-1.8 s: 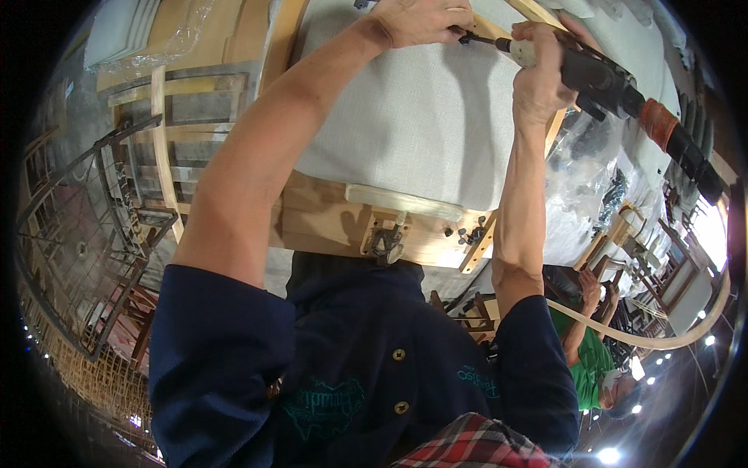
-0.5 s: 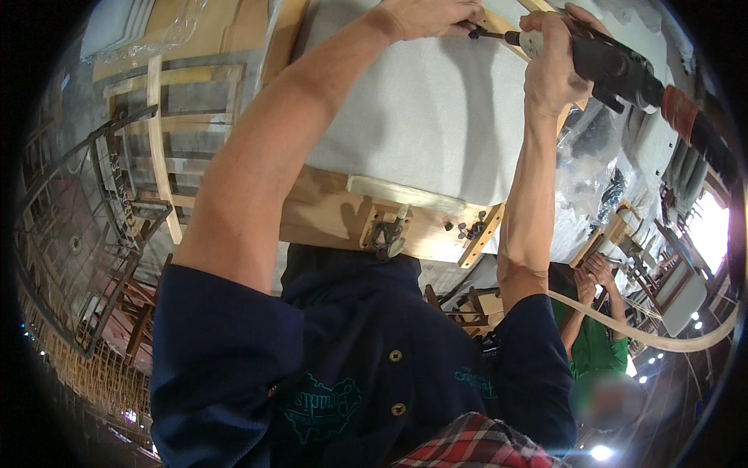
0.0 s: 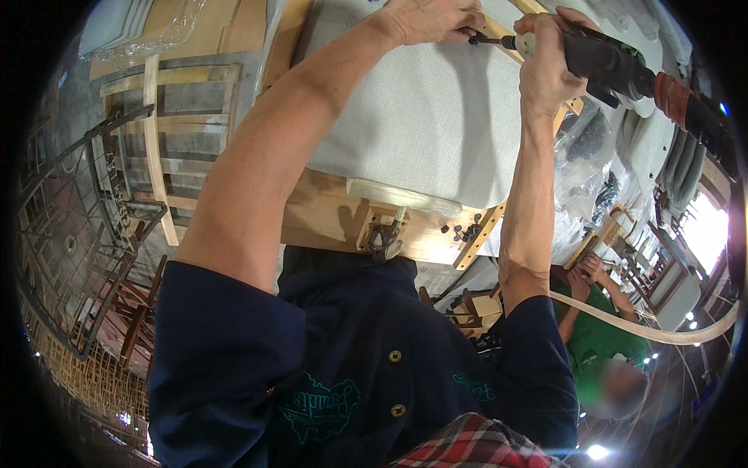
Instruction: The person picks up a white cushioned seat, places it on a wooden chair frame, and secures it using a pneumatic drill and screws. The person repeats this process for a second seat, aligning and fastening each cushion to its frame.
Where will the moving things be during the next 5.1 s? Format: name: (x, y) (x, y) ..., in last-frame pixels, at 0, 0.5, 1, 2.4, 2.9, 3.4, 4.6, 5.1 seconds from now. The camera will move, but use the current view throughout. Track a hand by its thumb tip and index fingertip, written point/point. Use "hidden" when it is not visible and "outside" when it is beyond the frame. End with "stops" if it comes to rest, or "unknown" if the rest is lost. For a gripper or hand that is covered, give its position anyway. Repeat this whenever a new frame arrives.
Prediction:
pneumatic drill with hose: (600, 62) (603, 67) (594, 64) (593, 62) (613, 95) (584, 289) (562, 279) (565, 241)
left hand: (468, 39)/(474, 26) (469, 40)/(476, 29) (467, 40)/(473, 28) (467, 40)/(475, 29) (463, 38)/(472, 28) (461, 24)/outside (350, 175)/(350, 139) (346, 182)/(346, 149)
right hand: (544, 25)/(553, 17) (534, 22)/(532, 22) (533, 23)/(551, 16) (534, 24)/(542, 19) (552, 43)/(557, 33) (571, 235)/(588, 233) (563, 237)/(572, 239) (560, 202)/(569, 201)

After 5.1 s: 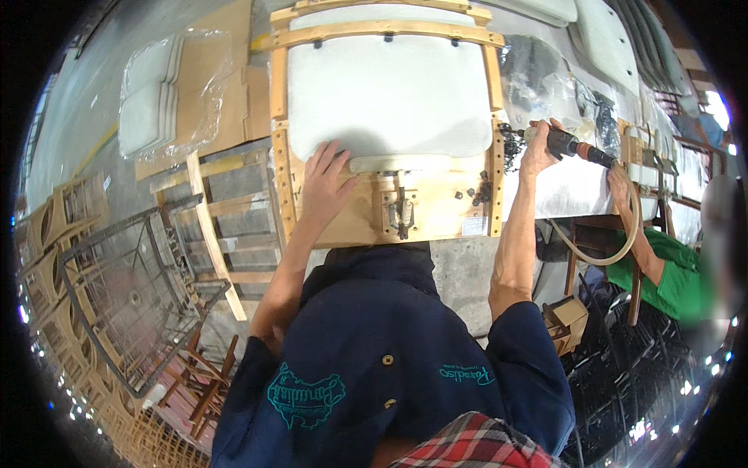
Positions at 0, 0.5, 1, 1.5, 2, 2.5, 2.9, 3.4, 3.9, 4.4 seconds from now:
pneumatic drill with hose: (559, 142) (548, 139) (548, 139) (548, 139) (548, 139) (565, 138) (562, 125) (457, 121) (447, 123) (454, 111)
white seat cushion: (388, 91) (388, 91) (384, 91) (387, 94) (390, 133) (388, 136) (389, 139) (364, 170) (366, 176) (370, 179)
toggle clamp with wooden push bar: (399, 207) (398, 215) (384, 243) (384, 243) (384, 243) (384, 243) (384, 243) hidden hidden hidden
left hand: (355, 178)/(345, 152) (365, 173)/(352, 146) (321, 139)/(293, 138) (315, 116)/(297, 139) (321, 171)/(311, 186) (326, 171)/(323, 174) (324, 157)/(336, 156) (355, 221)/(353, 189) (356, 221)/(355, 196) (357, 223)/(355, 196)
right hand: (540, 120)/(550, 118) (413, 173)/(411, 168) (479, 142)/(493, 145) (479, 111)/(493, 128) (492, 160)/(510, 168) (561, 144)/(562, 136) (552, 124)/(557, 139) (459, 124)/(462, 114) (450, 122)/(454, 111) (454, 118)/(465, 106)

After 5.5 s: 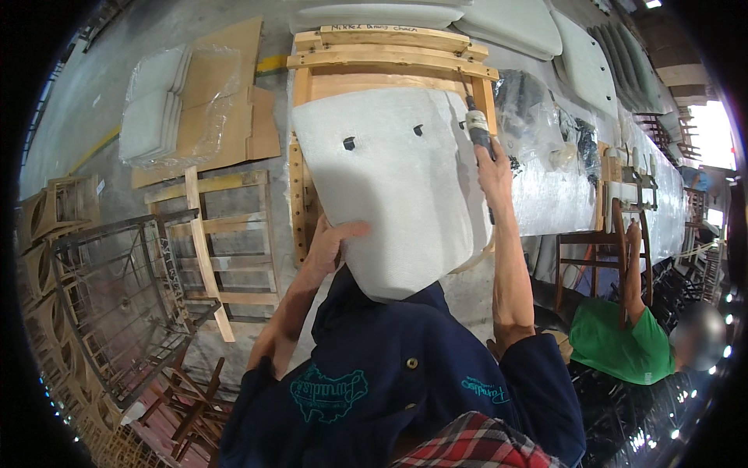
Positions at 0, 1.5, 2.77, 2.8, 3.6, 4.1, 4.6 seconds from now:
pneumatic drill with hose: (482, 143) (440, 118) (554, 172) (552, 168) (542, 159) stops
left hand: (365, 226)/(365, 208) (344, 190)/(351, 188) (313, 193)/(323, 196) (313, 192)/(323, 195) (326, 206)/(336, 201) (330, 206)/(343, 205) (353, 215)/(354, 197)
right hand: (478, 148)/(487, 141) (439, 130)/(454, 107) (543, 175)/(545, 171) (543, 168)/(544, 165) (392, 122)/(409, 126) (391, 124)/(405, 128) (468, 142)/(477, 145)

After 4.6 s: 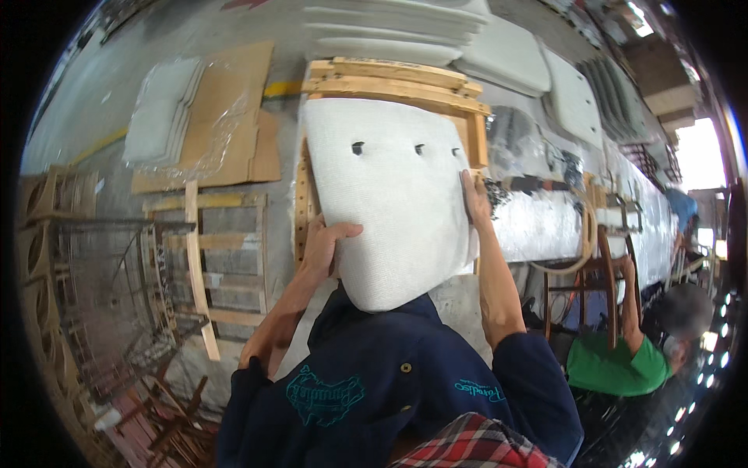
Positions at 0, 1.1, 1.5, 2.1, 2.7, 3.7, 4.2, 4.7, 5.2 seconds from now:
white seat cushion: (394, 197) (653, 152) (637, 89) (582, 103) stops
white seat cushion: hidden outside outside outside outside outside outside (392, 50) (432, 124)
right hand: (463, 174)/(471, 177) (658, 221)/(657, 208) (649, 123)/(647, 115) (574, 130)/(571, 140) (617, 102)/(609, 100) outside outside (453, 116)/(458, 99) (475, 276)/(506, 209)

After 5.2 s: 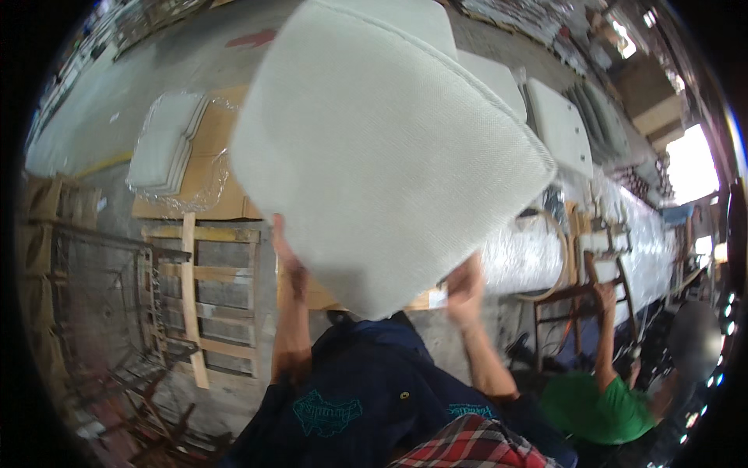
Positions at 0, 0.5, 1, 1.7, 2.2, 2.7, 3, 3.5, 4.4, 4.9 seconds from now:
white seat cushion: (386, 158) (385, 121) (381, 214) (368, 195) (371, 194) (370, 193) (370, 196) (368, 195) (367, 189) (368, 200)
left hand: (276, 215)/(294, 208) (334, 209)/(316, 136) (401, 240)/(414, 214) (378, 248)/(375, 221) (365, 248)/(356, 238) (342, 235)/(315, 219) (368, 215)/(347, 185) (354, 256)/(342, 258) (365, 250)/(346, 246) (363, 255)/(343, 253)
right hand: (431, 297)/(463, 232) (425, 154)/(394, 146) (459, 199)/(429, 186) (458, 224)/(448, 223) (429, 232)/(424, 231) (428, 224)/(453, 206) (403, 215)/(422, 188) (400, 222)/(424, 191) (377, 246)/(376, 210) (364, 216)/(368, 187)

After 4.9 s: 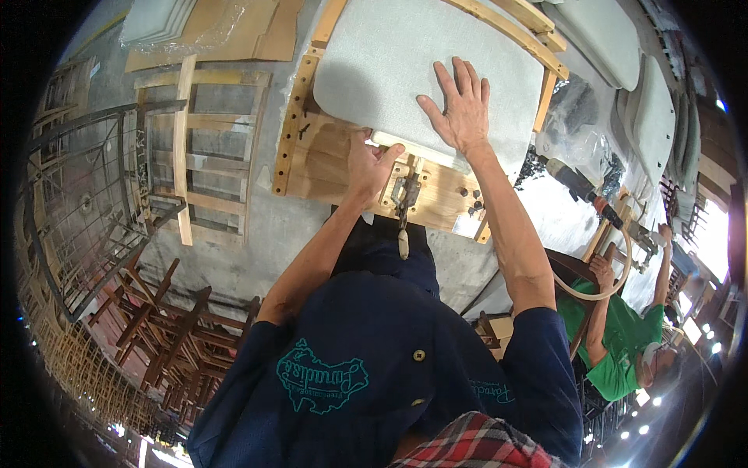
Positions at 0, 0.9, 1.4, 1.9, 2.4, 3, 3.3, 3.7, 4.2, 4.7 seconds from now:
small black clips: hidden hidden hidden hidden (496, 199) (490, 196) (482, 185) (510, 173) (466, 53) (476, 51)
left hand: (400, 147)/(374, 133) (431, 128)/(424, 99) (425, 155)/(429, 106) (424, 151)/(433, 101) (432, 122)/(433, 83) unknown
right hand: (418, 99)/(437, 65) (361, 245)/(377, 222) (379, 227)/(390, 214) (413, 182)/(422, 168) (407, 158)/(442, 137) (489, 202)/(494, 181) (481, 193)/(481, 178) (499, 170)/(502, 166) (478, 62)/(474, 52) (492, 65)/(497, 58)

